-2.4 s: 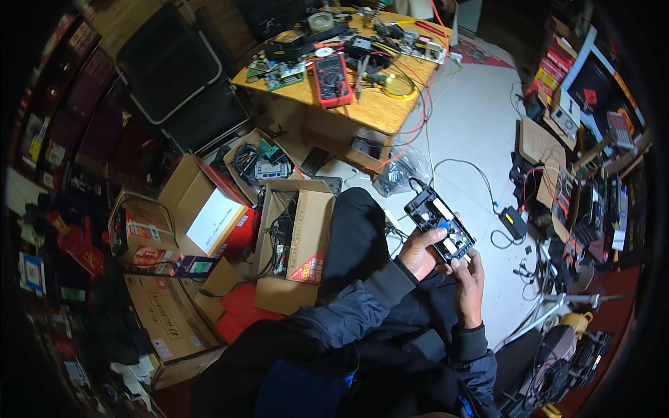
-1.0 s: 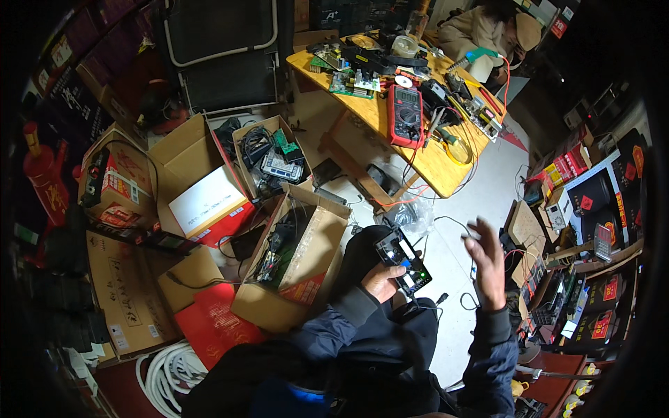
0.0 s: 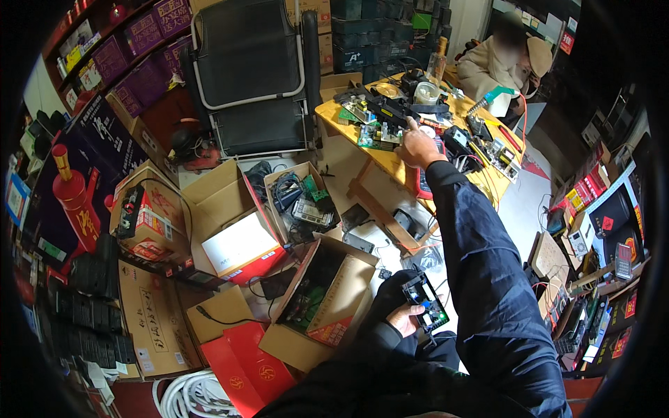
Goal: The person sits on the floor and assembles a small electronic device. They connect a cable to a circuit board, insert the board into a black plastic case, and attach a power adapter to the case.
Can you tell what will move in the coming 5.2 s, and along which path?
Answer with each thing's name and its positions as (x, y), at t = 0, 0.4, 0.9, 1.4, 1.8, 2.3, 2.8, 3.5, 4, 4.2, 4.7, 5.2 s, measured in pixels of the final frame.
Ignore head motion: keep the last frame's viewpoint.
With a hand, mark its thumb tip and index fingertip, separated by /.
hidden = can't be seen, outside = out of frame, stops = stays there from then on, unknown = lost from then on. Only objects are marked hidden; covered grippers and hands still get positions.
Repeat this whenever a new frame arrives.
black charger base with circuit board and cords: (425, 303) (422, 299) (421, 297) (429, 303) (435, 306) (462, 312) (465, 318) (460, 330) stops
black plastic case cover with yellow sticker: (389, 109) (398, 107) (458, 195) (504, 316) (505, 340) (517, 354) (536, 372) (520, 384) (476, 376) (478, 378) (480, 385) (491, 381)
left hand: (421, 309)/(433, 296) (418, 304)/(431, 291) (418, 302)/(429, 287) (429, 309)/(436, 286) (435, 312)/(443, 291) (464, 318)/(470, 295) (466, 325)/(472, 303) (462, 339)/(469, 314) (463, 346)/(471, 327) (462, 344)/(470, 320) stops
right hand: (397, 150)/(407, 142) (417, 142)/(414, 132) (469, 232)/(480, 218) (500, 338)/(511, 329) (503, 360)/(497, 362) (504, 372)/(505, 370) (527, 394)/(541, 383) (533, 377)/(533, 361) (488, 365)/(475, 356) (496, 367)/(476, 358) (498, 378)/(469, 361) (504, 374)/(484, 358)

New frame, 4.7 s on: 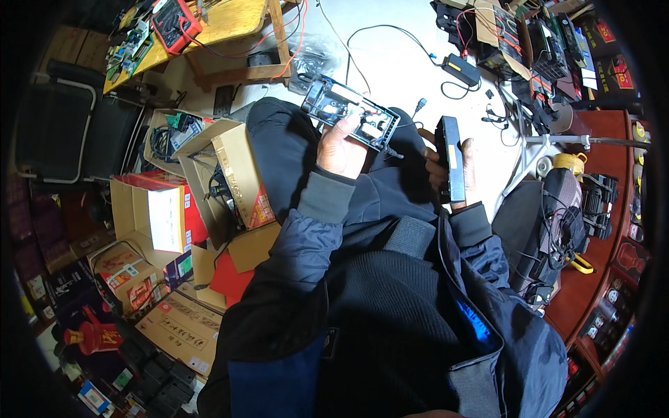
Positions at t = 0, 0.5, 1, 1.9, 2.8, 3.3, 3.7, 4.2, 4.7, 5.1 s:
black charger base with circuit board and cords: (350, 112) (353, 113) (340, 112) (365, 82) (376, 105) (372, 107) (375, 106) (377, 99) stops
black plastic case cover with yellow sticker: (451, 159) (455, 148) (446, 170) (440, 161) (434, 175) (429, 177) (433, 176) (435, 174) (433, 172) (449, 160)
left hand: (352, 118)/(353, 92) (357, 120)/(354, 94) (340, 114)/(341, 95) (366, 83)/(403, 86) (373, 106)/(386, 92) (369, 109)/(383, 97) (387, 125)/(403, 111) (399, 132)/(404, 110) (398, 134)/(403, 114) (399, 139)/(389, 95)
right hand: (474, 137)/(422, 134) (474, 128)/(431, 120) (441, 192)/(424, 131) (456, 160)/(418, 119) (441, 170)/(414, 149) (432, 175)/(411, 153) (441, 169)/(416, 151) (447, 161)/(425, 149) (447, 165)/(430, 157) (459, 155)/(439, 131)

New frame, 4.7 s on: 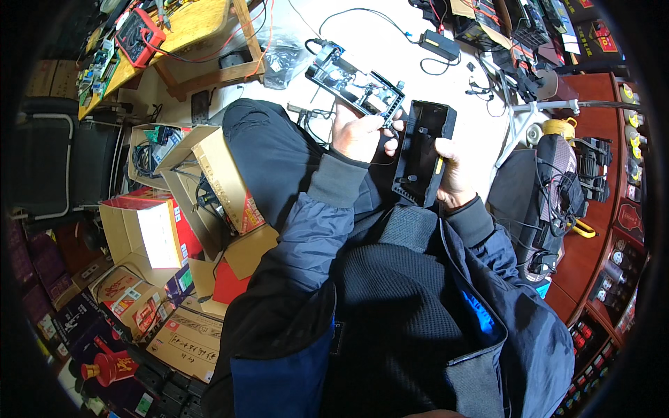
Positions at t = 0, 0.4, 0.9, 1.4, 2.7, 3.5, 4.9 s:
black charger base with circuit board and cords: (355, 84) (356, 84) (364, 83) (363, 87) (377, 84) (374, 85) (372, 85)
black plastic case cover with yellow sticker: (423, 153) (439, 138) (425, 83) (381, 78) (396, 78) (475, 98) (468, 90)
left hand: (381, 117)/(384, 95) (383, 122)/(367, 78) (390, 123)/(376, 82) (401, 117)/(386, 93) (411, 129)/(391, 83) (397, 129)/(383, 90) (395, 127)/(376, 82)
right hand: (437, 143)/(419, 137) (449, 131)/(425, 109) (399, 95)/(429, 54) (363, 98)/(394, 45) (373, 103)/(405, 52) (516, 74)/(444, 56) (498, 75)/(447, 59)

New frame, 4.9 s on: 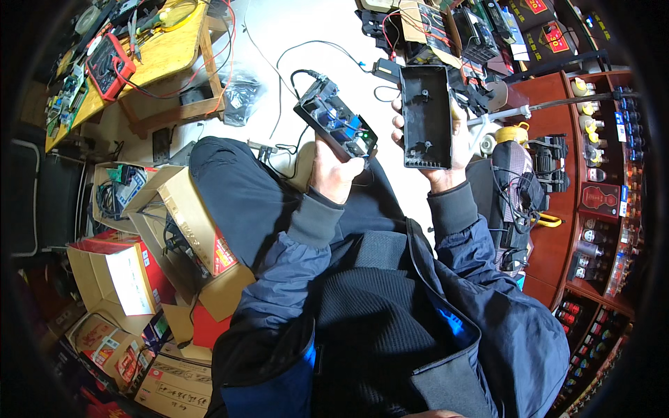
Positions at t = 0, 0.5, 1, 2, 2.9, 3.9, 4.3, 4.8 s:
black charger base with circuit board and cords: (336, 119) (338, 119) (335, 123) (333, 129) (314, 141) (360, 154) stops
black plastic case cover with yellow sticker: (426, 116) (382, 113) (359, 116) (355, 122) (313, 125) (360, 169) (363, 170) (365, 171)
left hand: (360, 157)/(339, 116) (363, 162)/(345, 122) (374, 157)/(349, 114) (361, 162)/(359, 120) (308, 126)/(321, 116) (306, 123)/(326, 115) (326, 132)/(335, 126) (337, 141)/(337, 125)
right hand: (454, 99)/(406, 89) (380, 133)/(396, 80) (350, 139)/(370, 84) (355, 127)/(362, 80) (387, 146)/(360, 130) (392, 194)/(380, 155) stops

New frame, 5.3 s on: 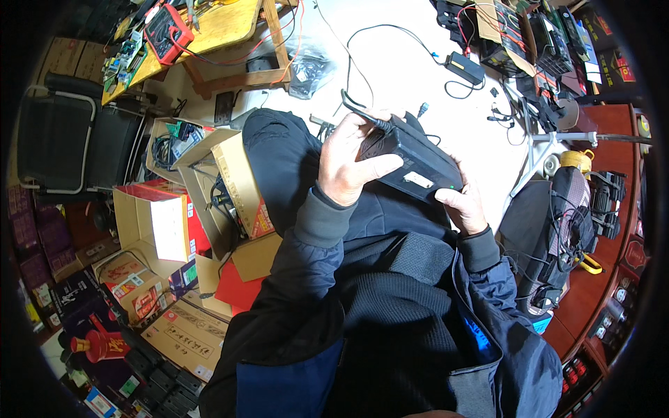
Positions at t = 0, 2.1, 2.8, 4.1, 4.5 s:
black charger base with circuit board and cords: (414, 149) (403, 154) (413, 141) (393, 155) (401, 158)
black plastic case cover with yellow sticker: (414, 165) (407, 147) (406, 149) (397, 149) (400, 167)
left hand: (398, 163)/(386, 117) (384, 136)/(386, 124) (403, 148)/(386, 121) (372, 131)/(377, 118) (358, 121)/(383, 117)
right hand: (435, 194)/(439, 153) (444, 144)/(430, 144) (435, 165)/(423, 146) (422, 160)/(413, 151) (418, 171)/(418, 159)

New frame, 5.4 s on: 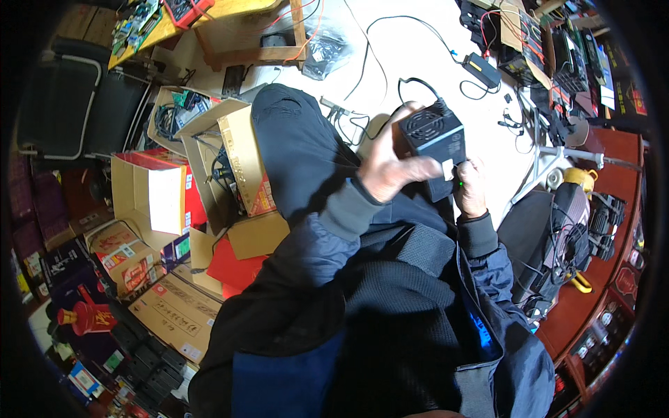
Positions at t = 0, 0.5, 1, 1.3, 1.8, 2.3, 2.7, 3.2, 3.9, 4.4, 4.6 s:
black charger base with circuit board and cords: (420, 148) (446, 155) (413, 130) (406, 122) (417, 133) (415, 126) (401, 116) (360, 125) (182, 174) (216, 374) (201, 375)
black plastic case cover with yellow sticker: (440, 157) (462, 161) (431, 127) (425, 117) (428, 129) (425, 125) (410, 110) (367, 109) (160, 207) outside outside
left hand: (436, 156)/(428, 110) (462, 172)/(448, 124) (404, 105)/(414, 105) (398, 101)/(397, 101) (420, 122)/(416, 109) (406, 113)/(409, 106) (375, 97)/(396, 96) (333, 100)/(371, 84) (124, 164)/(144, 64) unknown
right hand: (454, 165)/(444, 147) (480, 145)/(448, 136) (449, 130)/(431, 126) (410, 157)/(429, 126) (448, 130)/(429, 134) (455, 128)/(426, 134) (414, 148)/(423, 130) (401, 188)/(402, 150) (489, 154)/(486, 156) (366, 119)/(368, 73) (328, 117)/(312, 97)

